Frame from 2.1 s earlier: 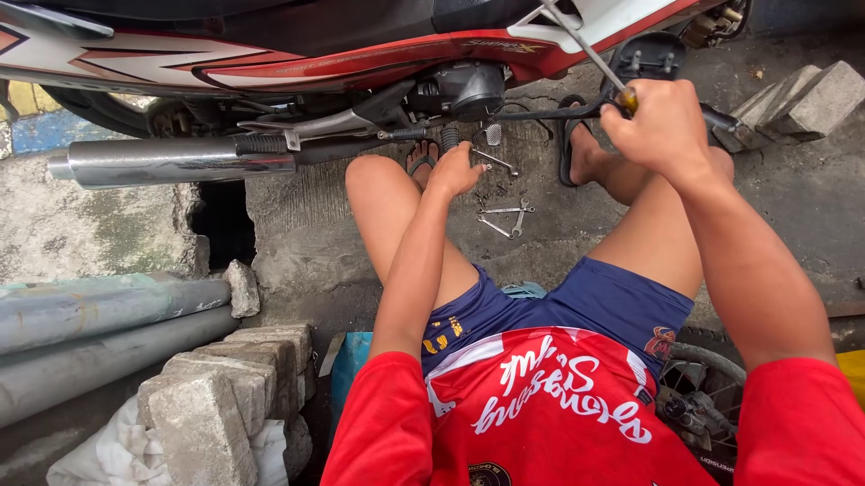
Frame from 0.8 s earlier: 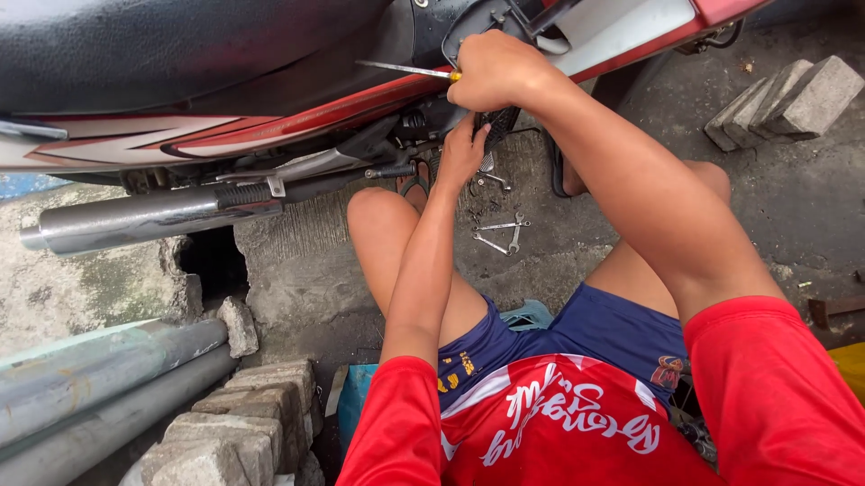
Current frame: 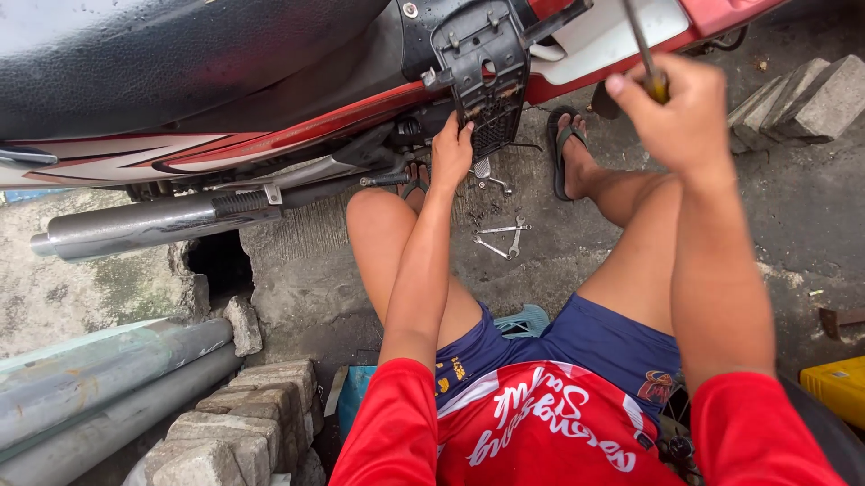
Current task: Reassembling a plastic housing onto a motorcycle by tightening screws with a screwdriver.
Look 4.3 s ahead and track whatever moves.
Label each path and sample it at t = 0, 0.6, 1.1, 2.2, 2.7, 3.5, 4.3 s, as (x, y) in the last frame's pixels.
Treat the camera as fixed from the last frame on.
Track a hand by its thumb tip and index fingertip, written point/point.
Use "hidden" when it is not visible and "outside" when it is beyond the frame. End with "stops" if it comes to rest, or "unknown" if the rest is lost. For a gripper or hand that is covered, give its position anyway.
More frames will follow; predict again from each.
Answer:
yellow-handled screwdriver: (646, 59) (647, 144) (625, 156) (655, 148) (669, 164) (599, 244) (595, 234)
black plastic housing with metal bracket: (487, 70) (532, 143) (520, 142) (528, 144) (518, 158) (514, 155) (532, 160)
small metal screw: hidden (508, 134) (497, 133) (505, 139) (496, 159) (492, 161) (509, 202)
left hand: (469, 123)/(468, 109) (502, 177)/(509, 168) (486, 170)/(490, 156) (496, 151)/(497, 125) (491, 174)/(500, 155) (488, 173)/(494, 155) (508, 186)/(508, 161)
right hand: (612, 78)/(629, 98) (672, 158)/(598, 137) (617, 181)/(584, 151) (641, 148)/(622, 147) (671, 194)/(695, 162) (602, 244)/(659, 231) (611, 239)/(637, 234)

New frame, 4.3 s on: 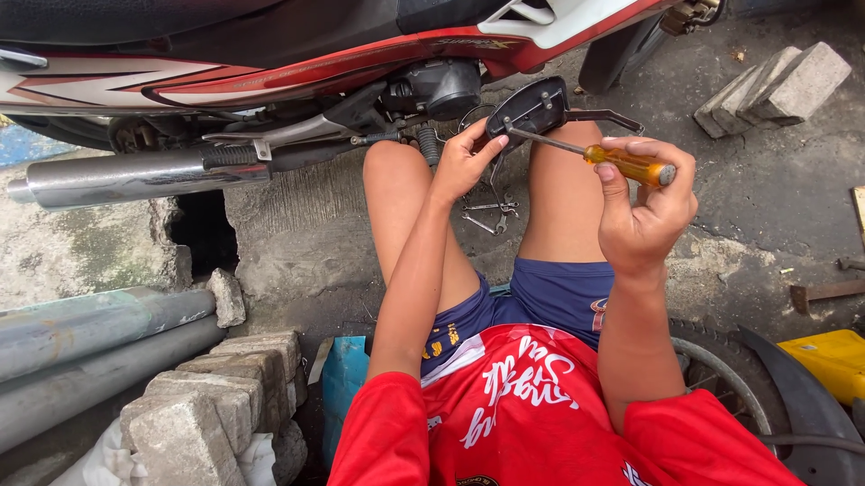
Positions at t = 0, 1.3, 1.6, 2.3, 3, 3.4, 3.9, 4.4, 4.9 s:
yellow-handled screwdriver: (591, 154) (574, 161) (579, 154) (588, 149) (579, 152) (578, 155) (576, 154) (566, 156) (569, 152)
left hand: (503, 140)/(503, 115) (510, 145)/(515, 135) (505, 144)/(507, 124) (513, 145)/(514, 141) (508, 145)/(506, 127) stops
right hand: (606, 157)/(632, 151) (587, 170)/(615, 133) (611, 173)/(634, 135) (627, 165)/(649, 149) (615, 171)/(629, 160) (613, 174)/(641, 159) (600, 176)/(628, 170) (587, 184)/(606, 166) (598, 174)/(619, 161)

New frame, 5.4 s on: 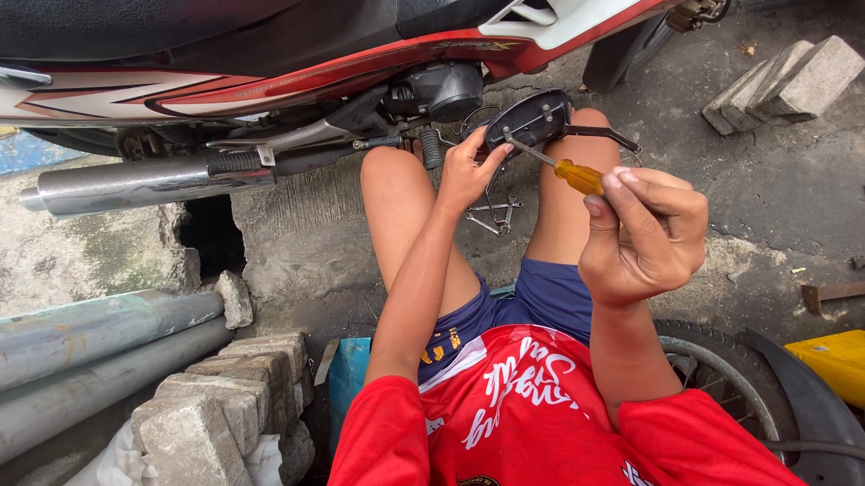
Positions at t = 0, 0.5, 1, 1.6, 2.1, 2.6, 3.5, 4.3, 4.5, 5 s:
yellow-handled screwdriver: (564, 167) (559, 168) (563, 165) (566, 161) (567, 158) (575, 157) stops
right hand: (598, 191)/(608, 181) (587, 191)/(602, 181) (586, 188)/(609, 174) (593, 185)/(613, 172) (600, 187)/(620, 161) (610, 185)/(632, 167) (615, 182)/(637, 165) (622, 177)/(645, 161) (625, 179)/(635, 160) (612, 182)/(636, 165)

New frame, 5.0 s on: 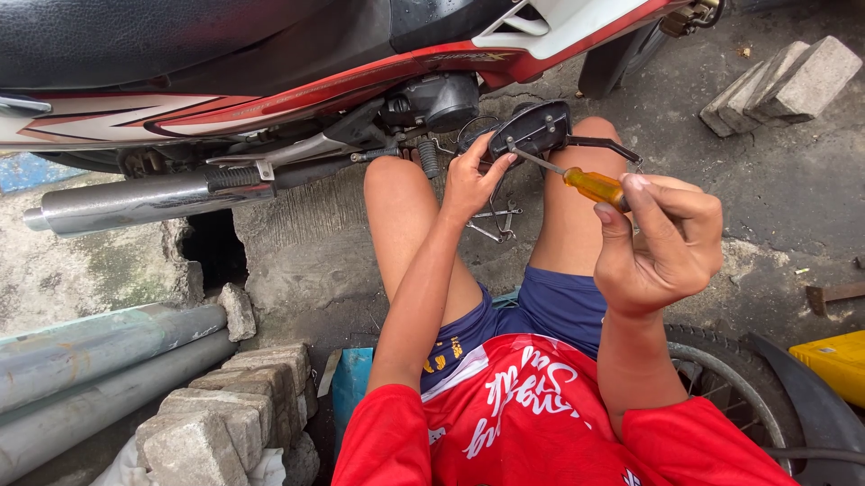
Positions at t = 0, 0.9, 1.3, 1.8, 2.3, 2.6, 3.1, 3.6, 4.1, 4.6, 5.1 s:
left hand: (511, 157)/(503, 134) (511, 156)/(505, 135) (512, 155)/(502, 124) (516, 157)/(519, 150) stops
right hand: (607, 198)/(630, 182) (615, 192)/(633, 179) (612, 197)/(628, 182) (617, 200)/(629, 184) (612, 206)/(630, 184) (622, 200)/(638, 184) (620, 199)/(627, 192) (613, 200)/(624, 191) (629, 200)/(634, 186) (625, 200)/(633, 185) (615, 206)/(621, 190)

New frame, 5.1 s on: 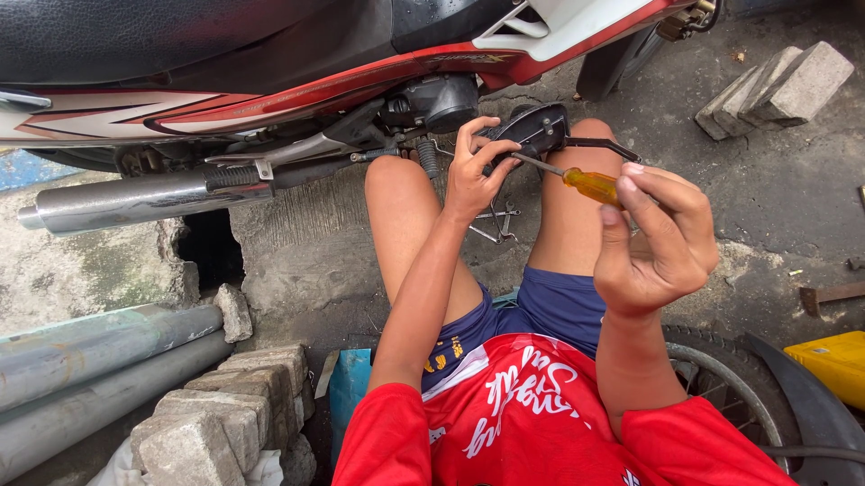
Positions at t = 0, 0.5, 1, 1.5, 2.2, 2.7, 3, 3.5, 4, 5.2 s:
right hand: (614, 200)/(620, 184) (615, 197)/(623, 181) (619, 204)/(627, 181) (622, 202)/(633, 179) (618, 192)/(633, 181) (630, 194)/(637, 178) (615, 197)/(633, 174) (620, 186)/(655, 155) (597, 192)/(638, 162) (626, 191)/(638, 170)

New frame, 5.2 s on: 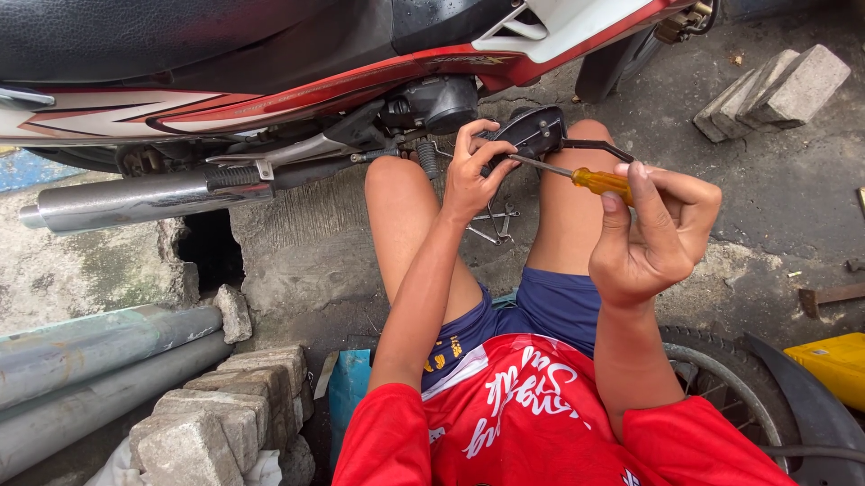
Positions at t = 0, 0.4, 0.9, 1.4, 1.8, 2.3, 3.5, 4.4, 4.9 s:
yellow-handled screwdriver: (580, 177) (583, 172) (583, 173) (579, 174) (578, 174) (580, 177) (615, 215) (617, 215) (614, 223)
small metal screw: hidden hidden hidden hidden hidden hidden (500, 155) (456, 173) (475, 158)
left hand: (515, 159)/(513, 152) (516, 159)/(513, 153) (516, 159)/(513, 153) (515, 159)/(513, 151) (515, 158)/(513, 151) (515, 158)/(512, 153) (499, 153)/(504, 147) (451, 168)/(459, 166) (477, 157)/(479, 157)
right hand: (623, 188)/(634, 167) (632, 187)/(641, 160) (630, 190)/(647, 160) (616, 188)/(636, 160) (608, 188)/(638, 156) (624, 193)/(654, 165) (602, 155)/(619, 130) (604, 155)/(618, 133) (628, 146)/(621, 131)

